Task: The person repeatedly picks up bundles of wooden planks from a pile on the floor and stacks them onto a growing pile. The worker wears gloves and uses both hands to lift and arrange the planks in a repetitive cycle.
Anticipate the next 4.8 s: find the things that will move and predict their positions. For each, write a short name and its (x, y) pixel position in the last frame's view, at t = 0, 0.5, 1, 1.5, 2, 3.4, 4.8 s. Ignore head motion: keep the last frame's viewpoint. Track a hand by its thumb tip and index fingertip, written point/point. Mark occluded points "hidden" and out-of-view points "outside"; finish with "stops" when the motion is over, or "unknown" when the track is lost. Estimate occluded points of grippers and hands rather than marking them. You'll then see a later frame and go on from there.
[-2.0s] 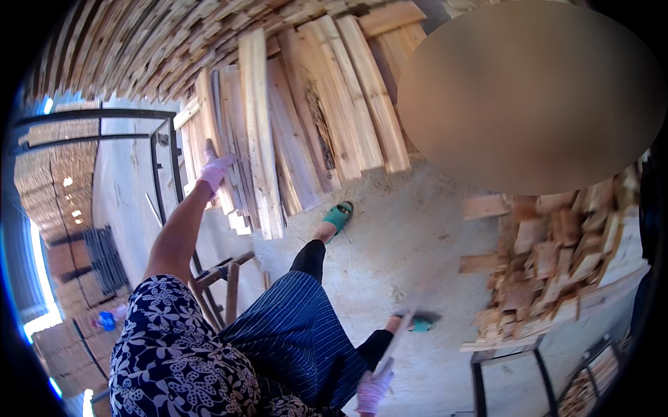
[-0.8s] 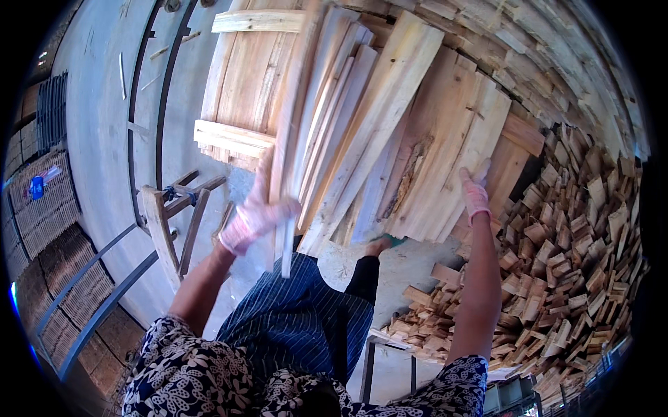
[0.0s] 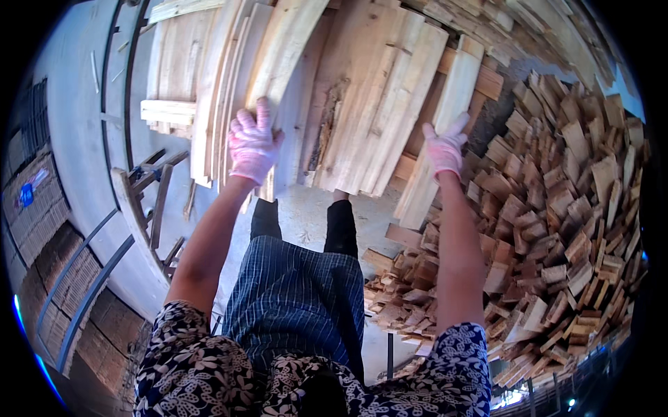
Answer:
yellowish knotted plank: (443, 130) (424, 128) (434, 121) stops
wide pale plank: (278, 85) (278, 85) (278, 85) (274, 68) (280, 112) (312, 115) (468, 142)
whitish wooden plank: (447, 130) (433, 140) (340, 126) (319, 119) (309, 120) (452, 133) (452, 133)
long pale wooden slat: hidden (205, 101) (183, 64) stops
long pale wooden plank: hidden hidden (237, 82) (237, 82) (219, 93) (205, 75) (205, 75)
left hand: (280, 135)/(262, 100) (212, 147)/(194, 119) (262, 122)/(253, 90) (265, 126)/(258, 95) (180, 133)/(185, 110) (307, 176)/(291, 128) (313, 118)/(305, 92)
right hand: (429, 128)/(471, 121) (406, 121)/(452, 112) (319, 105)/(372, 93) (309, 97)/(348, 94) (295, 107)/(332, 99) (425, 127)/(451, 119) (467, 138)/(482, 130)

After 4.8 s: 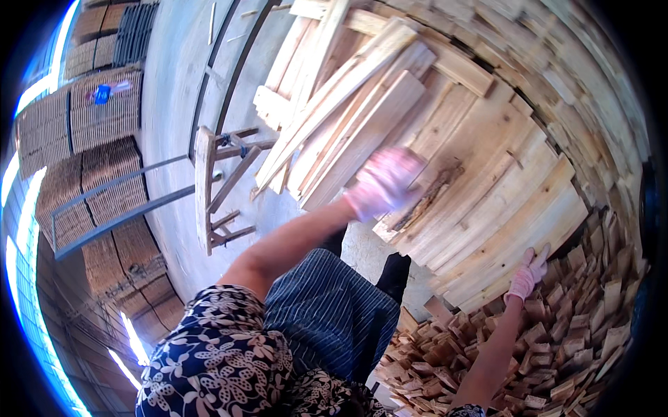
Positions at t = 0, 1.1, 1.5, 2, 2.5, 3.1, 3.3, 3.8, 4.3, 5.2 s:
wide pale plank: (532, 255) (467, 220) stops
long pale wooden slat: (315, 65) (264, 98) (217, 113) (303, 108) (353, 93) (347, 109) (314, 138) (391, 246) (379, 252) (418, 238)
long pale wooden plank: (327, 102) (272, 100) (225, 115) (313, 114) (366, 109) (353, 115) (318, 137) (387, 251) (376, 257) (414, 244)
flat pinkish plank: (363, 139) (363, 139) (355, 123) (400, 148) (509, 137) (511, 143) (516, 145) (538, 177) (527, 168) (527, 168)
tan wooden plank: (353, 115) (330, 134) (282, 86) (279, 74) stops
knotty orange-streaked plank: (342, 111) (329, 120) (286, 88) (294, 78) stops
left hand: (417, 186)/(419, 157) (275, 113)/(270, 89) (233, 122)/(233, 95) (289, 148)/(298, 111) (341, 150)/(337, 116) (350, 123)/(325, 93) (332, 173)/(328, 148) (385, 245)/(395, 245) (380, 255)/(387, 251) (346, 165)/(360, 178)
right hand: (533, 249)/(548, 245) (326, 134)/(381, 113) (318, 87)/(365, 63) (369, 141)/(415, 118) (518, 170)/(514, 126) (514, 158)/(509, 121) (520, 168)/(519, 130) (504, 188)/(509, 158) (495, 267)/(517, 254) (439, 258)/(425, 240)

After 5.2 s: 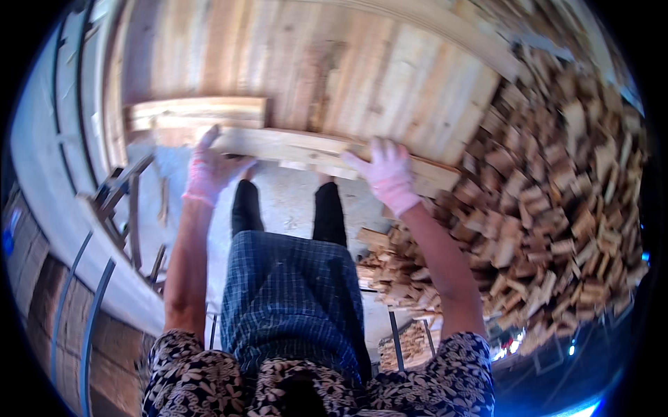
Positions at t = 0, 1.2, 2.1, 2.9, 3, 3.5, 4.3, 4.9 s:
long pale wooden slat: (334, 154) (350, 146) stops
bundle of wooden planks: hidden hidden (367, 268) (371, 272) (370, 270) (349, 279) (293, 278) (309, 275)
left hand: (213, 126)/(238, 131) (265, 228)/(262, 209) (361, 270)/(355, 255) (355, 287)/(365, 270) (366, 288)/(371, 269) (350, 298)/(354, 278) (304, 303)/(302, 275) (274, 341)/(277, 295)
right hand: (370, 163)/(344, 152) (300, 277)/(306, 272) (345, 290)/(341, 283) (371, 286)/(368, 274) (372, 286)/(369, 273) (349, 301)/(345, 286) (298, 301)/(288, 283) (291, 340)/(307, 306)

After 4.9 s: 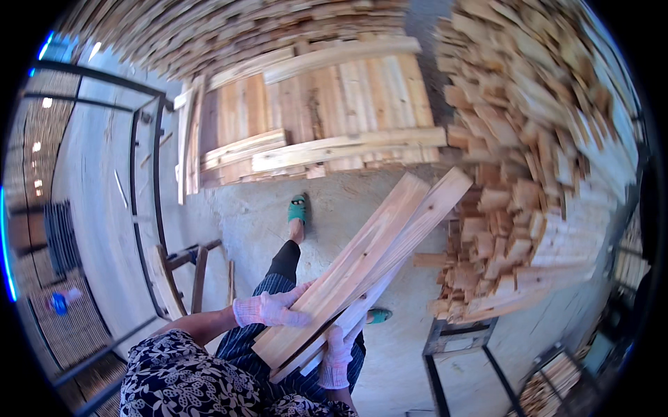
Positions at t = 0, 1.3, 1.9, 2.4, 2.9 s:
tan wooden plank: (184, 141) (184, 141) (184, 141) (184, 141) (260, 102)
bundle of wooden planks: (355, 273) (334, 134) (332, 132) (333, 126) (346, 128)
broad light wooden plank: hidden (244, 110) (246, 132) stops
left hand: (310, 323)/(317, 280) (238, 174)/(228, 171) (234, 165)/(225, 155) (193, 153)/(179, 143) (283, 112)/(270, 106)
right hand: (333, 327)/(358, 306) (396, 164)/(388, 173) (330, 122)/(354, 114) (314, 132)/(345, 115) (306, 147)/(327, 134)

